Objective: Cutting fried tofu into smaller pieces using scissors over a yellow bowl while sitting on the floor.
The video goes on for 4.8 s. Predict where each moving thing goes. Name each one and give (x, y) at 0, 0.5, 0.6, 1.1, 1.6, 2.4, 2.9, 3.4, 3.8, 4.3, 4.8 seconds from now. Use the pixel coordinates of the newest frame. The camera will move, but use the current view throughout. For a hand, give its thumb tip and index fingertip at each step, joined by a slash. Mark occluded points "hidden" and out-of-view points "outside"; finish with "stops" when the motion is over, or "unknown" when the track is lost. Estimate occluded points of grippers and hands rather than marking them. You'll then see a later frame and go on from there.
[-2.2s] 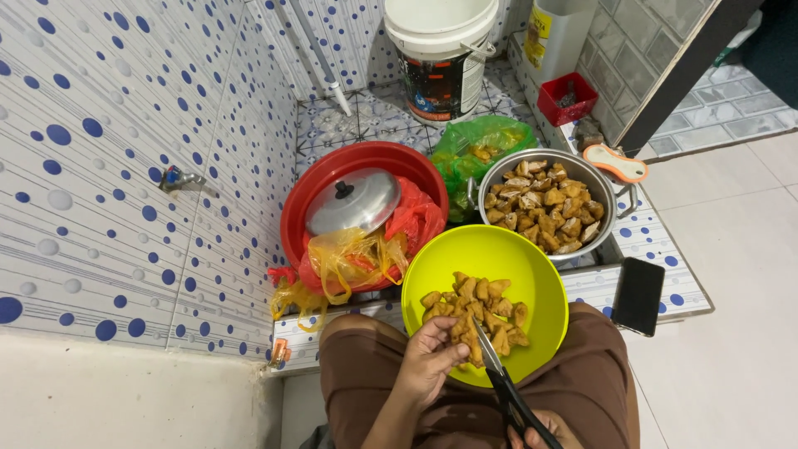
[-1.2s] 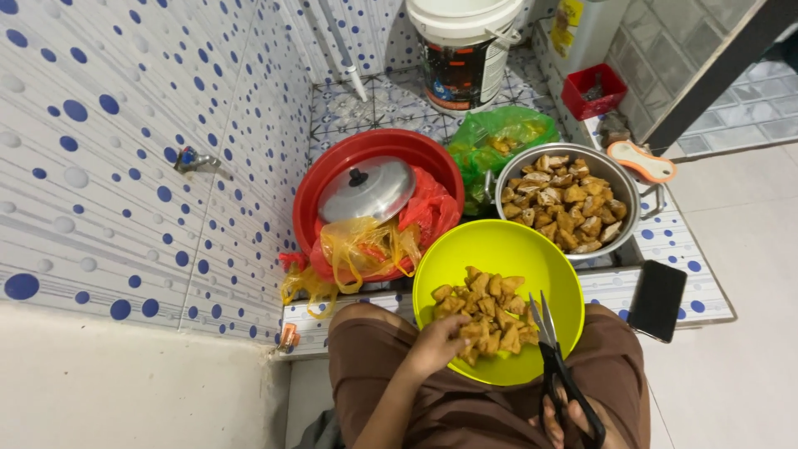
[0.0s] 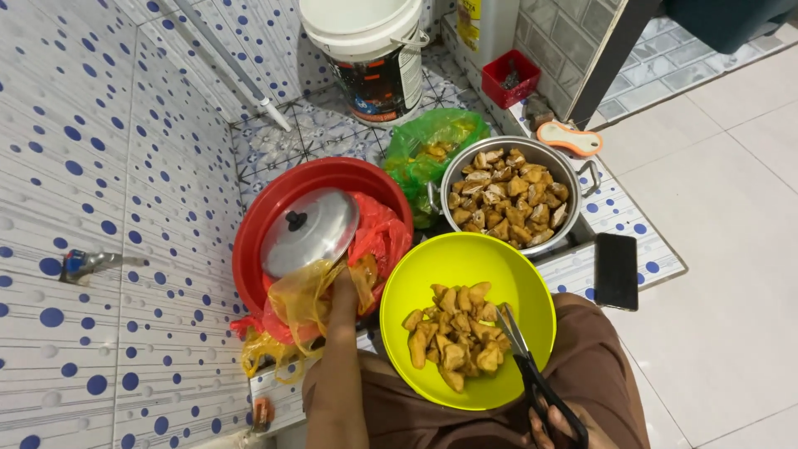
black-handled scissors: (530, 370) (526, 367) (524, 368) (500, 391) (480, 426) (479, 435) (475, 429) (483, 426) (482, 425) (481, 422) (490, 411)
fried tofu piece: hidden hidden hidden (337, 333) (408, 354) (415, 368) (415, 365) (437, 375) (437, 377) (435, 385) (413, 370)
left hand: (333, 271)/(341, 262) (337, 266)/(334, 279) (343, 277)/(346, 278) (341, 337)/(333, 319) (402, 363)/(398, 339) (415, 382)/(411, 352) (416, 379)/(409, 349) (433, 388)/(428, 358) (432, 390)/(431, 361) (424, 395)/(425, 365) (410, 378)/(413, 351)
right hand: (546, 401)/(531, 421) (545, 398)/(530, 417) (543, 399)/(528, 417) (529, 433)/(503, 425) outside outside outside outside outside outside (511, 443)/outside

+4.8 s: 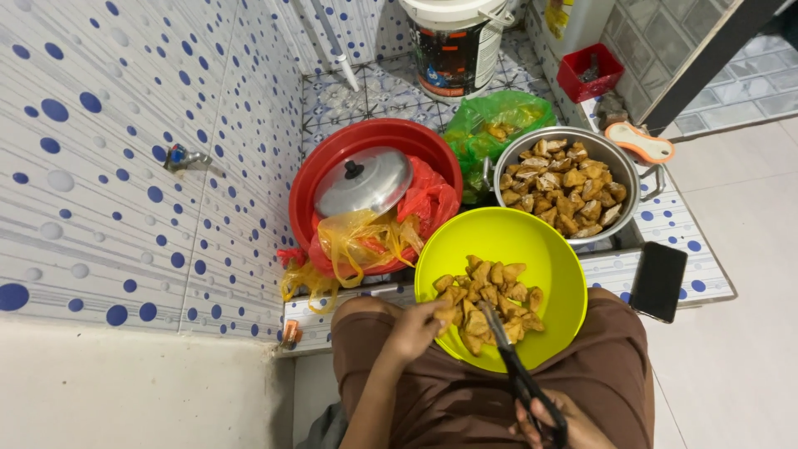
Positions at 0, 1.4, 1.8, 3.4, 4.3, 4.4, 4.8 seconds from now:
black-handled scissors: (514, 365) (566, 332) (560, 333) (525, 334) (497, 368) stops
fried tofu piece: hidden hidden hidden (397, 247) (447, 298) (443, 295) (448, 301)
left hand: (442, 322)/(449, 299) (398, 210)/(396, 209) (398, 217)/(404, 222) (405, 255)/(392, 236) (442, 298)/(446, 275) (440, 295)/(442, 278) (446, 306)/(446, 279)
right hand: (529, 396)/(517, 412) (583, 360)/(558, 377) (575, 364)/(552, 380) (553, 367)/(530, 356) (521, 411)/(511, 415) (527, 409)/(513, 420) (527, 415)/(511, 422)

